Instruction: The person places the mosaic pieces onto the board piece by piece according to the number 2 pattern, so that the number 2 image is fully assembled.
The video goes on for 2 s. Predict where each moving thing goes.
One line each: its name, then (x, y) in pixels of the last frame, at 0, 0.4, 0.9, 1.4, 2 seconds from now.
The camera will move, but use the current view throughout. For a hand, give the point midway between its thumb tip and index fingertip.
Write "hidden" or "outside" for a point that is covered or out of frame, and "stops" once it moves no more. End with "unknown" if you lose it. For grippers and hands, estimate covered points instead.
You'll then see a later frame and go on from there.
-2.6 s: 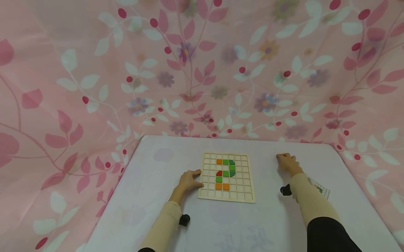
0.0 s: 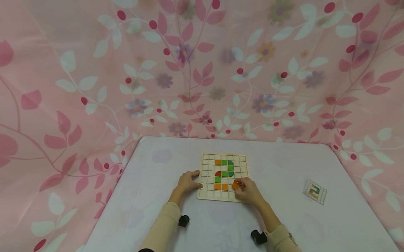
right hand: (234, 188) (229, 191) stops

